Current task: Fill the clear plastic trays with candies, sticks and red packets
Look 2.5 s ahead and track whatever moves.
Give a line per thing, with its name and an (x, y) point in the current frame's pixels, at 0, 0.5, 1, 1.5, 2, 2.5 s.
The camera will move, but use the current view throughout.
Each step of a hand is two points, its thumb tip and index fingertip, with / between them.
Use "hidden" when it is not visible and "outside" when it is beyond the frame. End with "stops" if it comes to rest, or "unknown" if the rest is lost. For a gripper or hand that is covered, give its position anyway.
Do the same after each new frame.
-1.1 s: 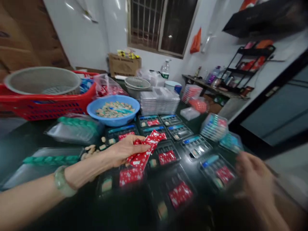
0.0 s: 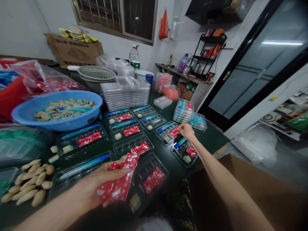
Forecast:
bunch of red patterned packets: (118, 182) (125, 181) (112, 180) (107, 167) (108, 181) (84, 185)
red patterned packet: hidden (135, 159) (159, 120) (154, 123) stops
left hand: (130, 169)/(133, 162) (137, 167)/(139, 159) (124, 166)/(127, 160) (116, 155)/(116, 152) (119, 164)/(117, 159) (109, 165)/(109, 165)
right hand: (179, 129)/(179, 129) (140, 155)/(146, 163) (163, 116)/(165, 121) (151, 123)/(153, 123) (113, 158)/(123, 164) (149, 111)/(150, 116)

